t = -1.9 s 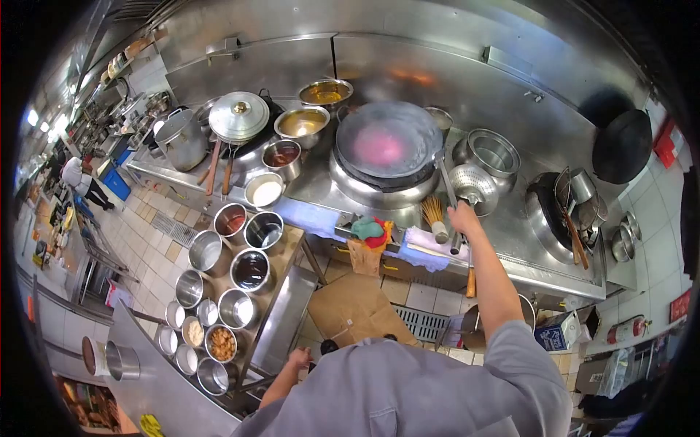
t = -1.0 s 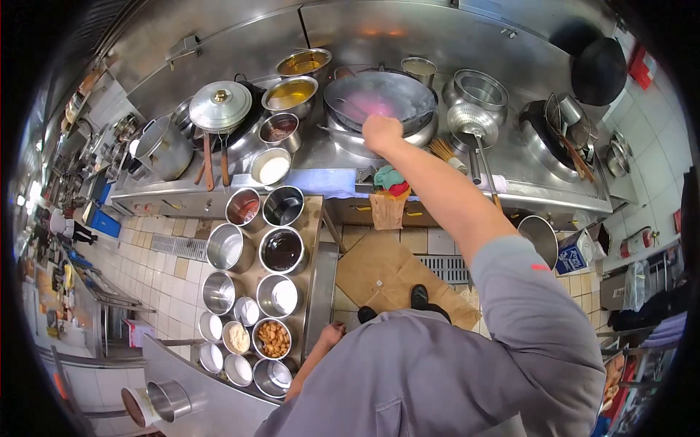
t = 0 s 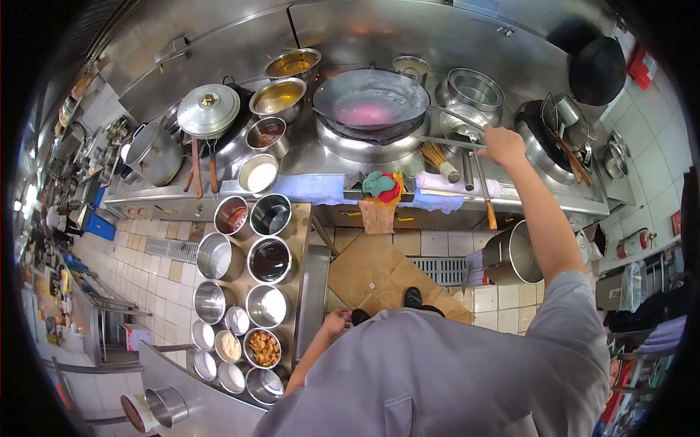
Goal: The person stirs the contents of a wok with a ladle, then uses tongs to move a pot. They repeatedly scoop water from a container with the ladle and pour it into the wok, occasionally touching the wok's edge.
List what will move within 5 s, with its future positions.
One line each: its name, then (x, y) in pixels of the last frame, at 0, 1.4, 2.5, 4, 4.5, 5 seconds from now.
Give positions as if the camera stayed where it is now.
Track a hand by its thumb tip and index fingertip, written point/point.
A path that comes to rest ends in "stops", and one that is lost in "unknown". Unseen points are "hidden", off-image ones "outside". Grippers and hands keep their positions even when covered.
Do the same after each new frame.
long metal tongs: (454, 130) (422, 128) (451, 150) (471, 304) (474, 306) (472, 299)
left hand: (349, 310)/(350, 308) (339, 325)/(337, 323) (341, 328)/(339, 326) (370, 329)/(370, 328) (377, 335)/(375, 336) (382, 334)/(380, 333)
right hand: (482, 151)/(492, 133) (450, 143)/(450, 120) (486, 176)/(495, 156) (481, 311)/(480, 324) (477, 316)/(483, 326) (483, 308)/(489, 314)

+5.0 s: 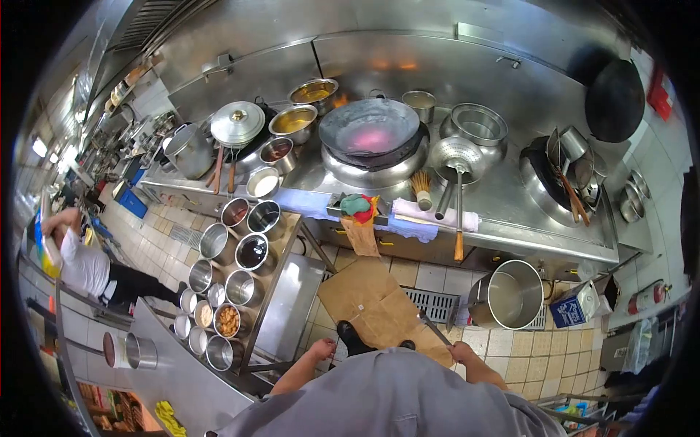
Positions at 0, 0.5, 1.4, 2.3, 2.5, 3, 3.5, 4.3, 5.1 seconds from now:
long metal tongs: (436, 332) (415, 305) (420, 184) (483, 128) (494, 137) (503, 126) (515, 136) (502, 135) (503, 143)
left hand: (335, 342)/(335, 342) (337, 344)/(338, 342) (324, 347)/(324, 345) (348, 321)/(348, 321) (350, 305)/(350, 306) (347, 297)/(346, 298) (348, 291)/(348, 293) (350, 298)/(348, 299) (344, 289)/(342, 290)
right hand: (446, 343)/(453, 352) (436, 331)/(442, 322) (437, 237)/(440, 230) (482, 139)/(483, 141) (508, 140)/(507, 142) (509, 135)/(510, 137) (533, 152)/(528, 144) (508, 160)/(511, 149) (514, 158)/(513, 156)

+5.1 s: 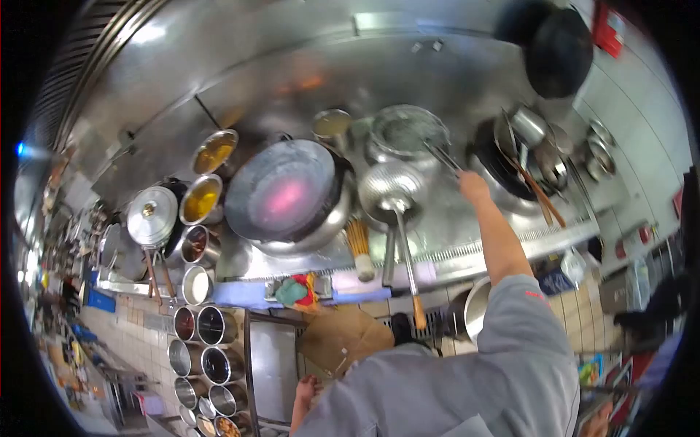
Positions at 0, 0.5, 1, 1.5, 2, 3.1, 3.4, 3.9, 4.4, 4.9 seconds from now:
long metal tongs: (444, 158) (465, 277) (539, 261) (519, 324) (508, 313) (485, 368) (472, 358) (456, 317) hidden hidden
left hand: (315, 374)/(315, 372) (300, 389)/(302, 387) (326, 399)/(325, 399) (364, 380)/(363, 380) (358, 410)/(359, 410) (359, 418)/(359, 416) (353, 422)/(353, 420) outside (340, 429)/(341, 428) (290, 381)/(291, 382)
right hand: (461, 175)/(460, 171) (471, 314)/(476, 301) (520, 344)/(533, 329) (521, 361)/(521, 345) (510, 365)/(510, 353) (497, 393)/(507, 382) (482, 375)/(491, 369) (460, 301)/(457, 309) (441, 396)/(444, 396) (438, 328)/(426, 330)

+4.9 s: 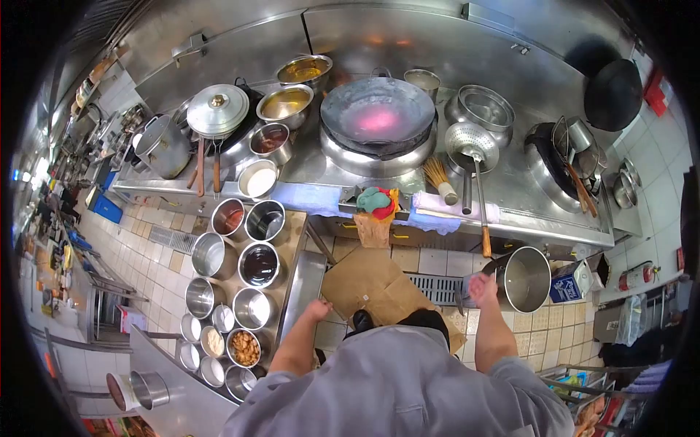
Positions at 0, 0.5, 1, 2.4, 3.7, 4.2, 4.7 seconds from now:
steel ladle with wooden handle: (481, 199) (444, 160) (380, 159) (385, 173) (453, 201) (499, 219) (532, 196)
left hand: (331, 302)/(329, 305) (327, 331)/(327, 332) (316, 324)/(316, 325) (313, 328)/(314, 329) (323, 319)/(324, 320) (341, 304)/(340, 306) (380, 306)/(377, 307)
right hand: (492, 268)/(479, 270) (449, 208)/(449, 215) (386, 193)/(384, 208) (391, 208)/(387, 225) (451, 254)/(450, 259) (488, 266)/(489, 262) (525, 232)/(525, 229)

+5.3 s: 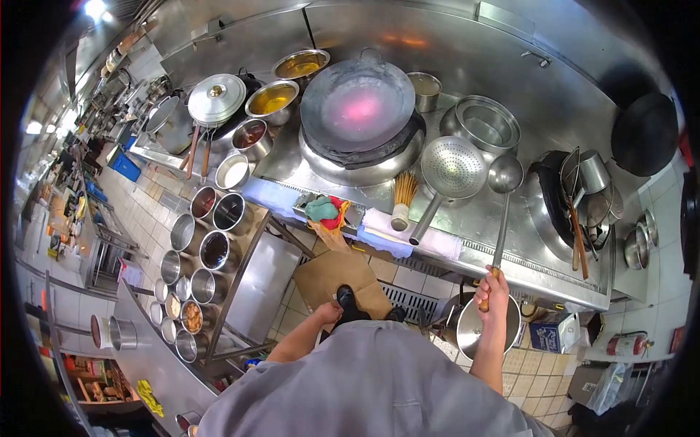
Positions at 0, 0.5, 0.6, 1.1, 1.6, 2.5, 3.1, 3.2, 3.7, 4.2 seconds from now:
steel ladle with wooden handle: (502, 232) (497, 230) (497, 230) (494, 224) (502, 237) (536, 85) (529, 144) (530, 150) (515, 126) (491, 133)
swivel metal faucet: (536, 58) (536, 58) (536, 58) (536, 58) (536, 58) (555, 82) (544, 73) (541, 73) (551, 85) (552, 85)
left hand: (342, 308)/(339, 311) (336, 307)/(335, 311) (335, 309)/(334, 312) (336, 306)/(335, 308) (350, 299)/(347, 298) (321, 316)/(320, 319) (363, 266)/(360, 251) (366, 267)/(363, 249) (367, 289)/(365, 285) (288, 356)/(287, 356)
right hand: (489, 270)/(489, 267) (488, 267)/(488, 262) (487, 267)/(487, 262) (485, 264)/(485, 259) (492, 286)/(494, 282) (532, 97)/(535, 99) (542, 182)/(542, 175) (545, 196)/(548, 187) (517, 165)/(523, 156) (505, 136)/(509, 141)

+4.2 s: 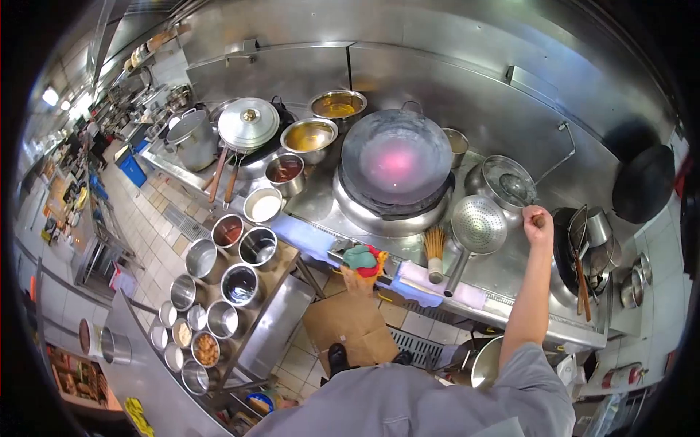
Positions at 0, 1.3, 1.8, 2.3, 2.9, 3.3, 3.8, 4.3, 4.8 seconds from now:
steel ladle with wooden handle: (525, 200) (439, 252) (522, 200) (519, 199) (444, 258) (387, 240) (452, 242) (513, 200) (512, 199)
left hand: (303, 395)/(300, 394) (288, 351)/(292, 353) (293, 374)/(294, 370) (290, 380)/(290, 377) (285, 351)/(289, 352) (284, 354)/(288, 355) (284, 360)/(287, 358) (287, 391)/(287, 386) (279, 364)/(285, 365)
right hand: (536, 204)/(540, 208) (438, 296)/(449, 278) (508, 218)/(516, 213) (535, 202)/(533, 201) (468, 269)/(456, 270) (408, 261)/(404, 264) (451, 285)/(464, 268) (509, 203)/(512, 203) (538, 204)/(537, 204)

